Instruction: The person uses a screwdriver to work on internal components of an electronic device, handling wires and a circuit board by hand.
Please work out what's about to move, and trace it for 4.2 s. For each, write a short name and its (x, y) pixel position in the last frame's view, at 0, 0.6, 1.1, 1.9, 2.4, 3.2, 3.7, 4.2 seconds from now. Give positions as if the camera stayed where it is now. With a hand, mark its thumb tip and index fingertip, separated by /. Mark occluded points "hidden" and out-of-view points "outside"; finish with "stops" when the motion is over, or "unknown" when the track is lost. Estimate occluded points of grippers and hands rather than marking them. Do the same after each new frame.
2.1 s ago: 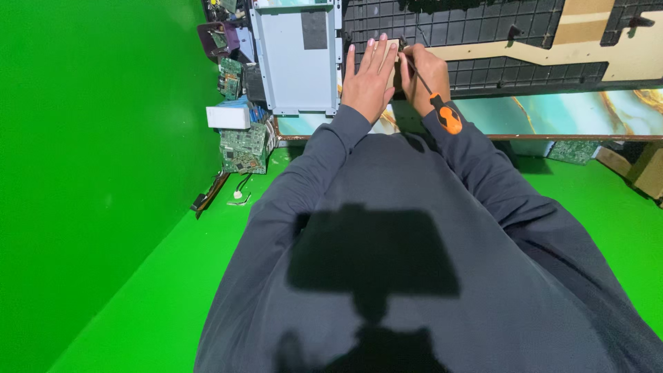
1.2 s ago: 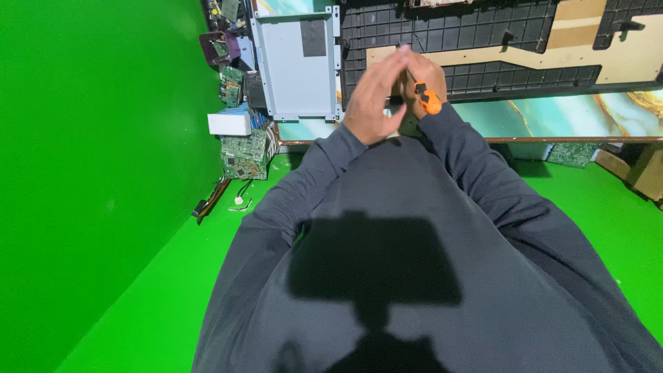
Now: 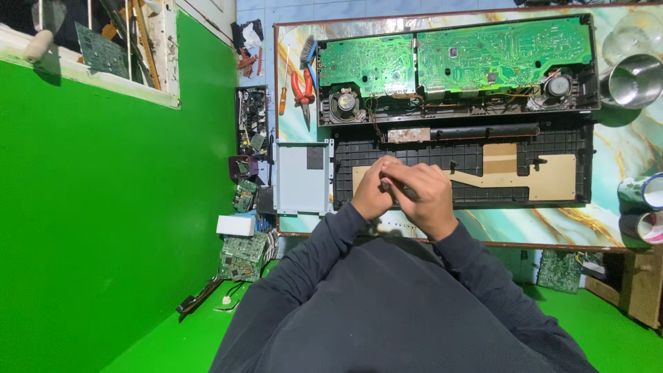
left hand: (396, 186)/(399, 174) (403, 181)/(394, 160) (388, 166)/(384, 157) (393, 186)/(387, 177) (401, 186)/(400, 176) (397, 187)/(396, 171) (392, 179)/(385, 169) (381, 184)/(386, 164)
right hand: (388, 186)/(386, 171) (372, 187)/(368, 175) (380, 191)/(369, 175) (369, 187)/(374, 170) (372, 186)/(377, 176) (380, 187)/(372, 177) (382, 183)/(379, 169) (381, 180)/(377, 166)

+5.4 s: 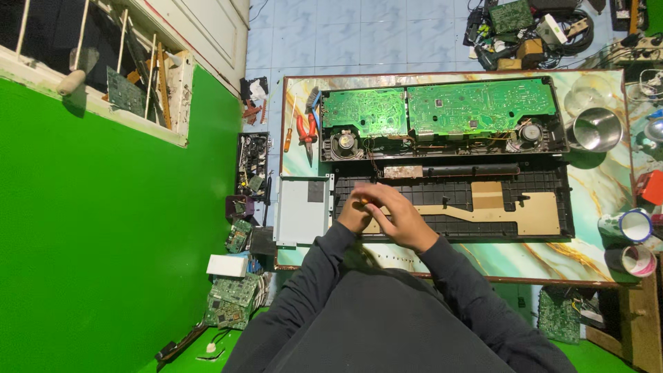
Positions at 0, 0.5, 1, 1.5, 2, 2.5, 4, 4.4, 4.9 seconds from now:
orange and black handled screwdriver: (365, 202) (365, 200) (371, 209) (366, 205) (372, 206) (371, 203) (377, 246) (386, 250) (388, 254)
left hand: (381, 204)/(384, 199) (383, 198)/(381, 193) (386, 213)/(384, 206) (374, 206)/(382, 199) (386, 205)/(386, 196) (385, 208)/(382, 194) (373, 253)/(374, 245) (381, 253)/(380, 246) (382, 249)/(382, 248)
right hand: (369, 210)/(360, 194) (367, 208)/(366, 192) (368, 212)/(359, 206) (368, 211)/(358, 195) (369, 201)/(367, 193) (366, 206)/(363, 190) (407, 250)/(409, 243) (401, 252)/(404, 245) (399, 250)/(403, 249)

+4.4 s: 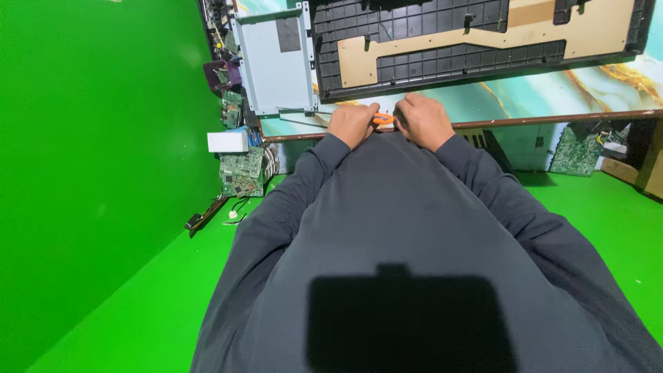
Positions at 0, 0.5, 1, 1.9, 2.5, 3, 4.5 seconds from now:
orange and black handled screwdriver: (379, 119) (383, 123) (382, 124) (374, 98) (385, 90) (390, 81) (402, 67)
left hand: (373, 123)/(372, 114) (376, 117)/(375, 116) (373, 118)/(374, 117) (384, 102)/(385, 93) (383, 89)/(389, 75) (375, 83)/(388, 48) (383, 62)/(396, 38)
right hand: (397, 119)/(401, 111) (396, 117)/(400, 116) (397, 120)/(397, 116) (394, 106)/(393, 96) (421, 91)/(423, 87) (422, 68)/(423, 59) (449, 58)/(454, 56)

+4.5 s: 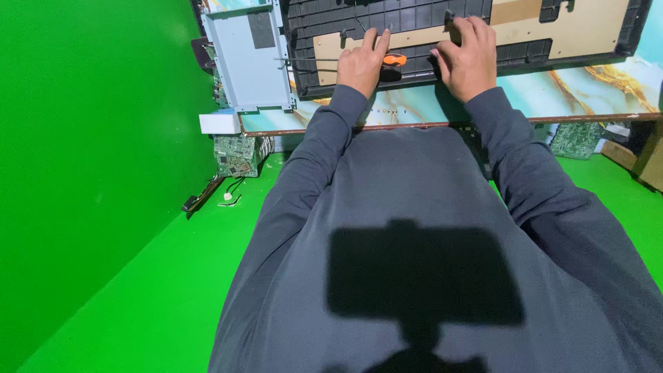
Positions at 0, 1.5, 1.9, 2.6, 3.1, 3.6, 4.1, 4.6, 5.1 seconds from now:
orange and black handled screwdriver: (390, 60) (375, 62) (378, 70) (378, 62) (377, 59) (379, 65) (384, 56) (381, 65) (381, 71)
left hand: (370, 55)/(383, 29) (356, 59)/(371, 35) (360, 59)/(374, 33) (357, 54)/(375, 24) (360, 53)/(374, 30) (361, 55)/(379, 36) (370, 61)/(377, 21) (367, 68)/(378, 42) (362, 66)/(380, 38)
right hand: (439, 53)/(444, 50) (413, 58)/(418, 52) (413, 43)/(414, 40) (399, 41)/(403, 35) (407, 38)/(412, 35) (408, 39)/(412, 36) (409, 39)/(415, 34) (408, 38)/(413, 34) (416, 38)/(416, 34)

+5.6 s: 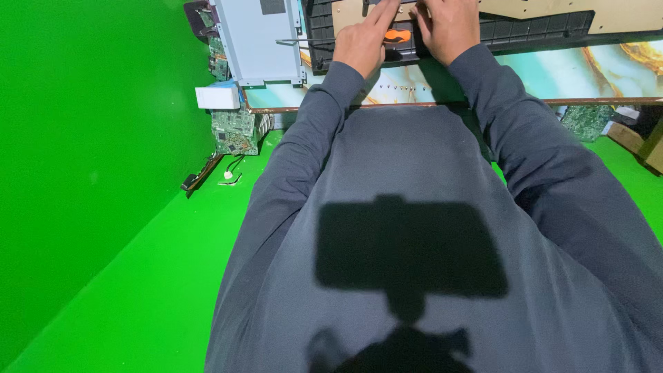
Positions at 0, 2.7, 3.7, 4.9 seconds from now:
orange and black handled screwdriver: (393, 36) (390, 30) (383, 8) (392, 12)
left hand: (376, 41)/outside (370, 27)/outside (382, 10)/(379, 5) (382, 17)/(379, 9)

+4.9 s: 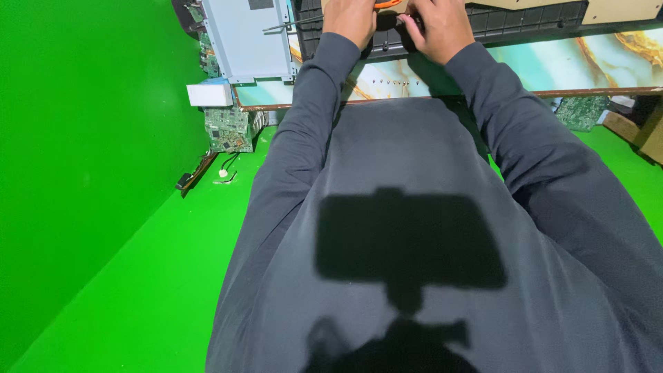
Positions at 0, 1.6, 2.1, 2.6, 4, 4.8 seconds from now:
orange and black handled screwdriver: (383, 4) (293, 32) (390, 15) stops
left hand: (373, 9)/(370, 1) (368, 0)/outside (382, 19)/(377, 8) outside outside outside

